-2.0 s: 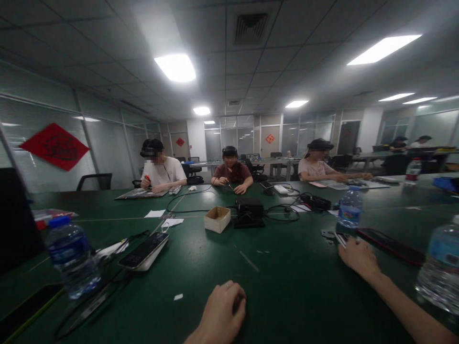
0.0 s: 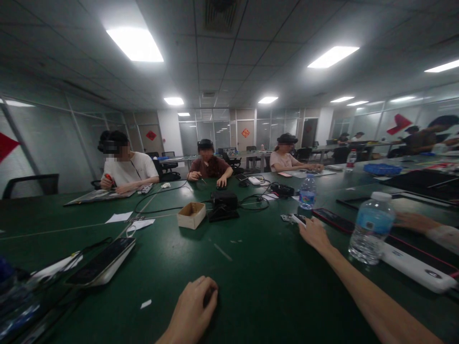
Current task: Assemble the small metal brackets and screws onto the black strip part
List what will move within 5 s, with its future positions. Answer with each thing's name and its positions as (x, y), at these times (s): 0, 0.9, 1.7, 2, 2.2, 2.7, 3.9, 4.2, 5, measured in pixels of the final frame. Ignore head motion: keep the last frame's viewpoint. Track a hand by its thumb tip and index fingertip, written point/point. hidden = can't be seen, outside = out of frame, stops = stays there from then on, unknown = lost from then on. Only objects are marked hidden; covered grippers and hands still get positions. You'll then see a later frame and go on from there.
black strip with silver frame: (300, 221) hidden (310, 221) (311, 219) (290, 223) (233, 307) (236, 323) stops
left hand: (213, 292)/(217, 297) (214, 291)/(218, 297) (214, 291)/(218, 296) (214, 291)/(217, 296) (214, 292)/(218, 291) (211, 286)/(216, 285) (215, 291)/(221, 294) stops

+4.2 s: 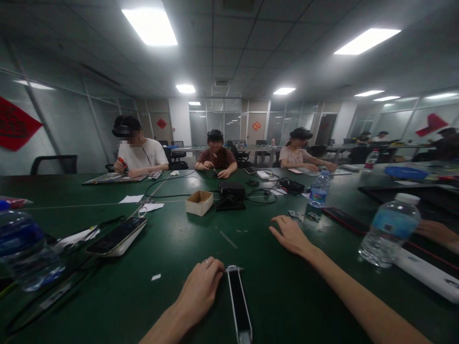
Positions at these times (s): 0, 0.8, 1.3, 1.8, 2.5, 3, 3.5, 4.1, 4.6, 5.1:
bunch of small metal brackets and screws: (296, 215) (296, 215) (294, 217) (275, 228) (238, 249) (246, 248) stops
right hand: (274, 231)/(275, 226) (307, 215)/(311, 210) (298, 214)/(303, 210) unknown

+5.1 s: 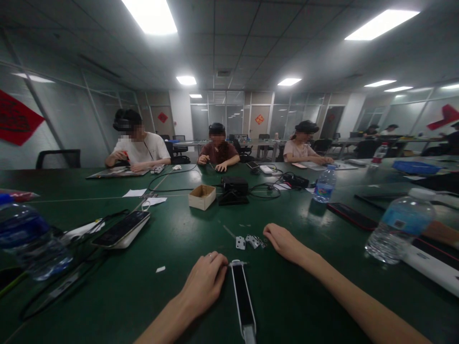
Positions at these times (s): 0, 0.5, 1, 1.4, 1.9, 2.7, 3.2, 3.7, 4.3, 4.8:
right hand: (265, 234)/(263, 238) (253, 264)/(247, 264) (251, 269)/(247, 265) (247, 270)/(242, 264) (269, 240)/(263, 239) (269, 243)/(270, 245) (266, 240)/(265, 242) (263, 240)/(259, 242) (267, 244)/(262, 246) (268, 243)/(263, 242)

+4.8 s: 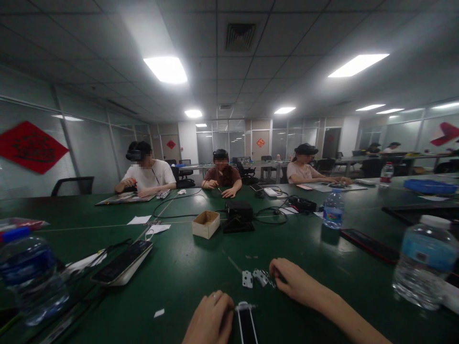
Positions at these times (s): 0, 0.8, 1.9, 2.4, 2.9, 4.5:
left hand: (226, 312)/(234, 315) (226, 313)/(233, 314) (231, 309)/(236, 314) (225, 312)/(232, 316) (225, 310)/(232, 315) (237, 328)/(238, 332)
right hand: (279, 280)/(273, 278) (269, 275)/(262, 277) (254, 309)/(244, 312) (263, 311)/(258, 312) (258, 309)/(256, 314) (256, 316)/(254, 325)

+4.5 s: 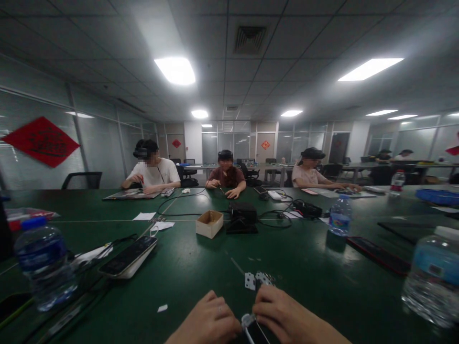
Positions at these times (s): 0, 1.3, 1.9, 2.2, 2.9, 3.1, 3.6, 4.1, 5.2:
black strip with silver frame: (255, 332) (255, 334) (252, 326) (251, 329) (247, 334) (250, 343) outside (252, 337) (252, 342)
left hand: (240, 327)/(241, 332) (244, 342)/outside (236, 343)/(238, 336) (240, 343)/(240, 343) (231, 319)/(236, 319) (236, 315)/(240, 317) (236, 316)/(237, 316) stops
right hand: (259, 317)/(257, 326) (262, 319)/(257, 328) (259, 320)/(257, 329) (259, 321)/(257, 332) (255, 318)/(254, 325) (256, 316)/(254, 322) (257, 315)/(252, 312) (263, 304)/(259, 297) (284, 277)/(281, 279)

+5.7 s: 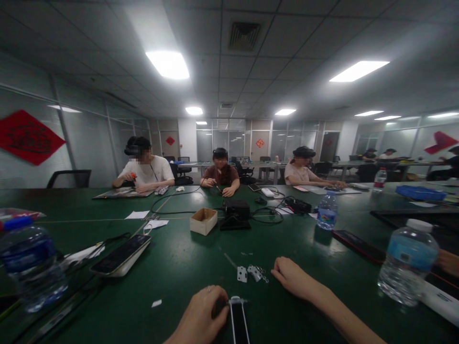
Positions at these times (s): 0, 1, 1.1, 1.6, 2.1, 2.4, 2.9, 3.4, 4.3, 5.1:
black strip with silver frame: (240, 323) (240, 323) (240, 323) (240, 323) (240, 323) (240, 323) (242, 332) (242, 330) (241, 330) (238, 324)
right hand: (273, 269)/(276, 276) (276, 272)/(275, 276) (278, 272)/(277, 276) (276, 269)/(277, 276) (253, 297)/(250, 298) (253, 302)/(251, 302) (252, 304)/(251, 304) (248, 306)/(245, 302) (248, 304)/(245, 303) (248, 302)/(245, 305)

